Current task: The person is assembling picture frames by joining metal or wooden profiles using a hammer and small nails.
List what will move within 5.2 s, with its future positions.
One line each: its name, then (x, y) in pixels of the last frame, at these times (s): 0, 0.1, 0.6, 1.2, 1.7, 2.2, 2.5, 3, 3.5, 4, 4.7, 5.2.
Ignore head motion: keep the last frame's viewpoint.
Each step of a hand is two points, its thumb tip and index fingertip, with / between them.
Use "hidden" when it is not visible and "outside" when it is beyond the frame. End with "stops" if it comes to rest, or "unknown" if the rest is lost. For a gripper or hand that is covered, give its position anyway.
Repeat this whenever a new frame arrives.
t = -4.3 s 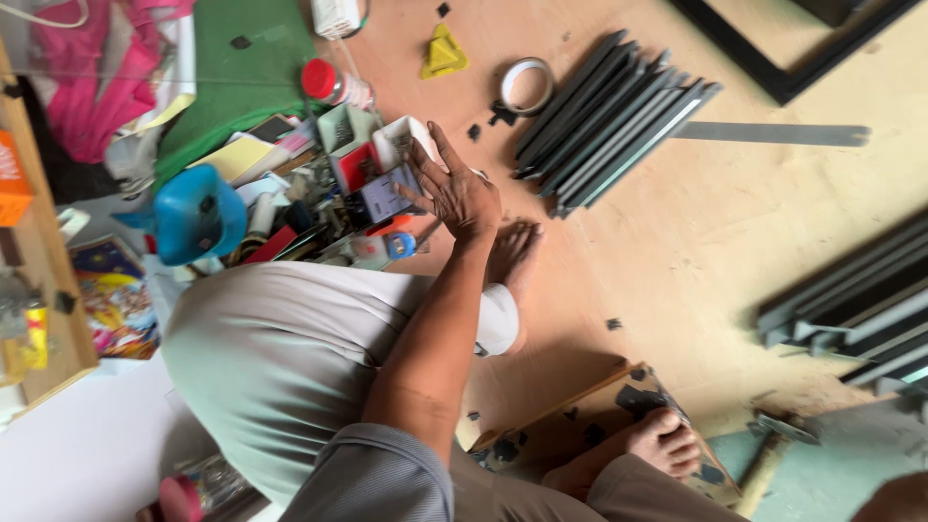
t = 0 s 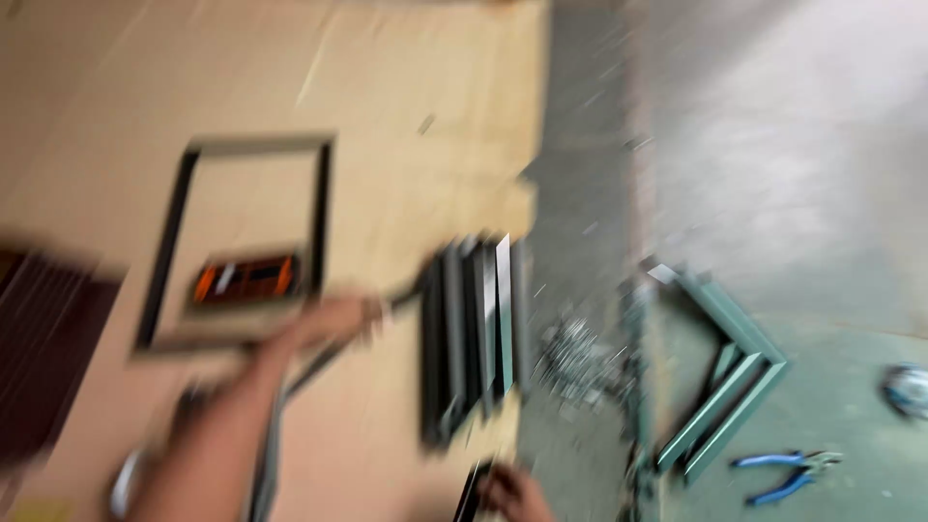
short black mitered frame strip: (355, 334) (298, 281) outside outside outside (481, 391) (436, 457) (435, 470) (428, 472) stops
long black mitered frame strip: (471, 496) outside (455, 484) (452, 512) outside outside outside outside outside outside outside outside
left hand: (384, 309)/(381, 324) (281, 309)/(268, 304) outside outside outside (480, 397)/(485, 405) (493, 475)/(488, 466) (490, 489)/(495, 471) (495, 495)/(493, 479) (491, 509)/(488, 493) (518, 502)/(473, 496) (519, 503)/(473, 500)
right hand: (487, 484)/(485, 472) (491, 495)/(485, 493) (453, 493)/(454, 493) (451, 491)/(455, 492) (474, 501)/(475, 501) (494, 521)/(503, 515) (498, 520)/(506, 514) (512, 465)/(505, 471) (509, 472)/(507, 482) (508, 477)/(506, 486) (518, 464)/(518, 463) (514, 470)/(506, 455)

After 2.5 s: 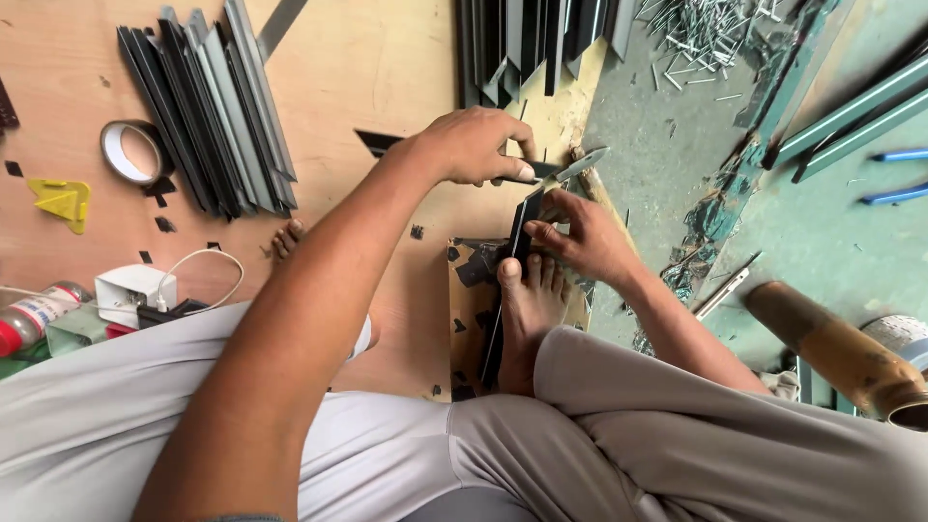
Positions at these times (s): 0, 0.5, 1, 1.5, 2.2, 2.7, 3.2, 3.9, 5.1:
short black mitered frame strip: (452, 157) (452, 172) (443, 174) (448, 178) stops
left hand: (529, 181)/(522, 168) (523, 197)/(532, 173) (529, 203)/(528, 182) (522, 217)/(520, 198) (557, 209)/(500, 199) (558, 211)/(500, 204) (558, 208)/(504, 201) (553, 208)/(506, 206) (555, 216)/(504, 212)
right hand: (531, 230)/(541, 220) (557, 170)/(545, 175) (551, 178)/(546, 187) (549, 183)/(544, 191) (563, 166)/(562, 163) (555, 167)/(546, 149) (551, 156)/(560, 146) (570, 150)/(562, 141) (541, 178)/(543, 181)

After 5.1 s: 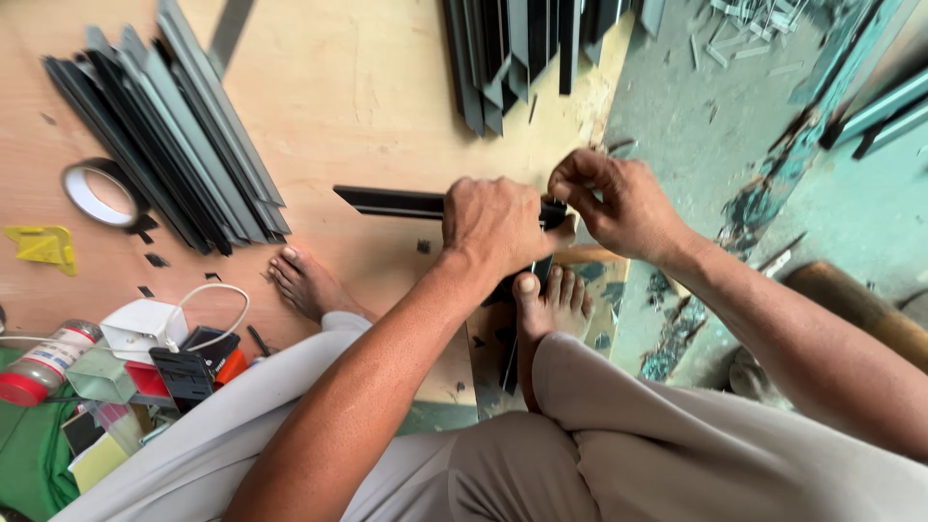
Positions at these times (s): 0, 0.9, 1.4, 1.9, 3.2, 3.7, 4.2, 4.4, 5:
wooden-handled hammer: hidden (640, 185) hidden hidden (705, 224) stops
short black mitered frame strip: (447, 206) (448, 205) (451, 206) (457, 212) (368, 129) hidden hidden hidden hidden
long black mitered frame strip: (525, 297) (520, 304) (511, 318) (508, 321) (510, 261) (895, 82) hidden hidden hidden
short black mitered frame strip: hidden hidden hidden hidden hidden (148, 179) (148, 179) (175, 116) hidden
left hand: (577, 235)/(517, 229) (565, 215)/(519, 227) (568, 225)/(518, 244) (568, 235)/(529, 239) (530, 91)/(497, 119) (324, 25)/outside (252, 177)/(216, 176) (271, 152)/(242, 156) (352, 112)/(320, 67)
right hand: (557, 193)/(561, 193) (672, 240)/(681, 215) unknown

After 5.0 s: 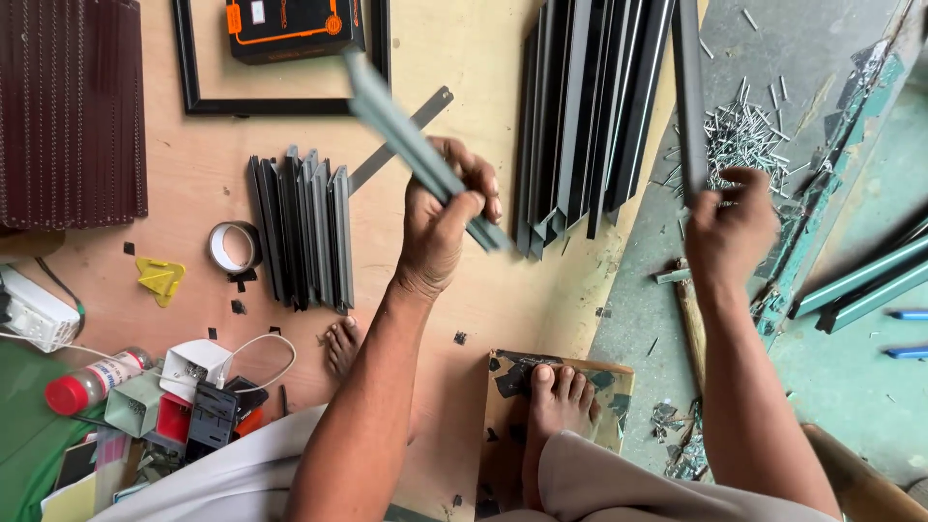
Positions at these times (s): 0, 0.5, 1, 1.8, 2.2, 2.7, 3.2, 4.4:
short black mitered frame strip: (426, 157) (625, 135) (637, 212) hidden (647, 308) (538, 294) (518, 250) (512, 250)
long black mitered frame strip: (690, 94) (697, 96) (730, 75) (829, 359) (587, 342) (556, 359) (545, 352) (540, 350)
left hand: (476, 197)/(469, 170) (565, 143)/(580, 151) (586, 170)/(571, 196) (773, 239)/(797, 190) (641, 277)/(640, 254) (565, 300)/(563, 283) (565, 283)/(563, 272) (571, 324)/(533, 283)
right hand: (715, 193)/(728, 174) (724, 183)/(720, 153) (716, 193)/(697, 165) (860, 353)/(862, 317) (614, 278)/(608, 274) (565, 307)/(573, 308) (569, 294)/(573, 292) (591, 272)/(585, 277)

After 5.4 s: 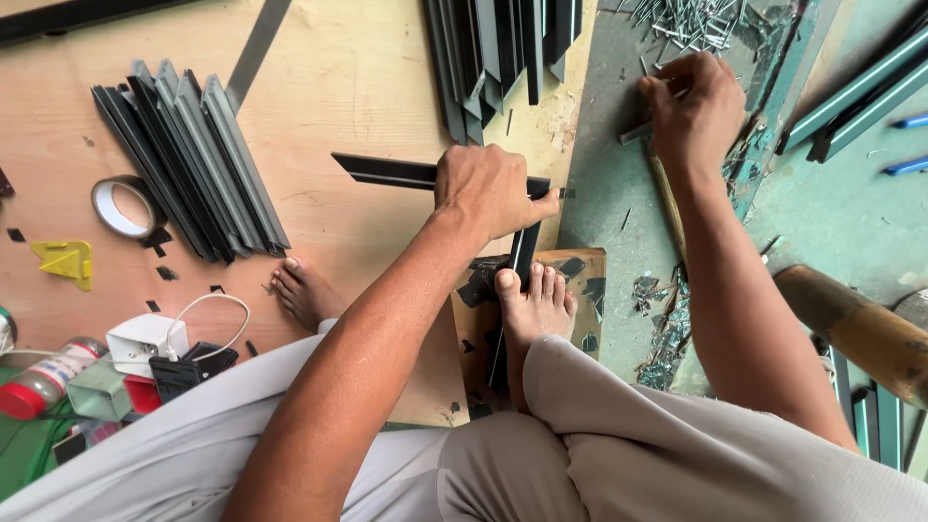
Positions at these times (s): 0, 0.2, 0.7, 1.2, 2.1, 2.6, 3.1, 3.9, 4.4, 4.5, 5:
wooden-handled hammer: (667, 196) (667, 196) (667, 196) (667, 196) (667, 196) (667, 196) (674, 152) (613, 174) (553, 164) (542, 157) (575, 131)
short black mitered frame strip: (439, 175) (439, 176) (437, 181) (438, 192) (440, 192) (439, 193) (439, 190) (441, 212) stops
long black mitered frame strip: (516, 283) (515, 285) (515, 286) (508, 290) (506, 280) (507, 286) (506, 284) (490, 296) (494, 296) (493, 294) (494, 303)
left hand: (560, 199)/(499, 204) (561, 201)/(497, 205) (555, 198)/(496, 206) (551, 213)/(498, 220) (571, 227)/(507, 215) (552, 218)/(508, 211) (549, 200)/(510, 211) (547, 217)/(509, 228) (563, 236)/(511, 227) (566, 238)/(511, 227) (561, 228)/(506, 228)
right hand: (651, 82)/(669, 80) (649, 85)/(664, 86) (663, 131)/(658, 115) (571, 155)/(565, 154) (543, 182)/(546, 181) (543, 206)/(530, 148) (676, 194)/(691, 168) (663, 199)/(644, 164) (551, 203)/(547, 197) (543, 202)/(536, 198) (593, 170)/(592, 159)

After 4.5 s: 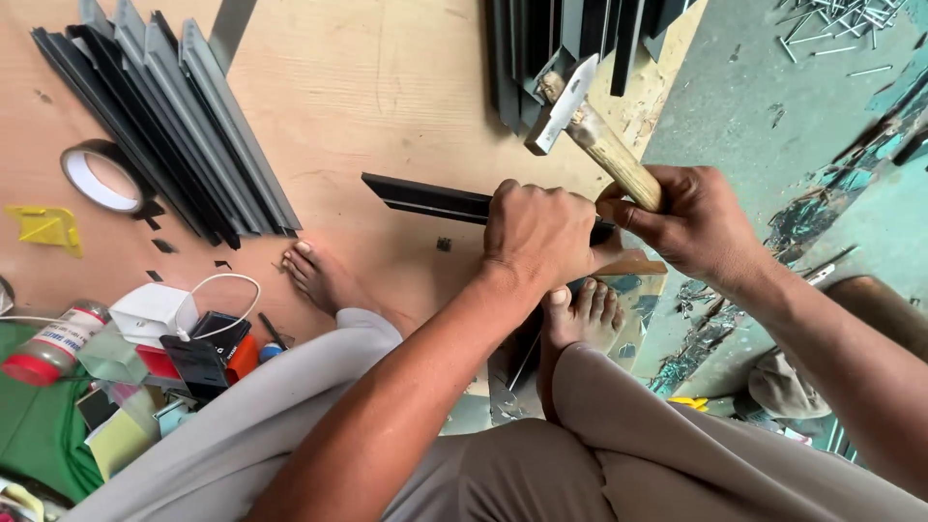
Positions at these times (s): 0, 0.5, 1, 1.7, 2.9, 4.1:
wooden-handled hammer: (612, 154) (667, 132) (697, 192) (689, 208) (782, 156) (783, 367)
long black mitered frame strip: (542, 316) (543, 325) (545, 326) (539, 314) (536, 332) outside
left hand: (637, 260)/(568, 238) (630, 247)/(562, 238) (615, 232)/(565, 245) (618, 233)/(576, 239) (589, 267)/(561, 210) outside
right hand: (614, 218)/(604, 208) (686, 189)/(681, 168) (748, 234)/(742, 185) (798, 242)/(781, 211) (766, 210)/(772, 195) (548, 272)/(553, 244)

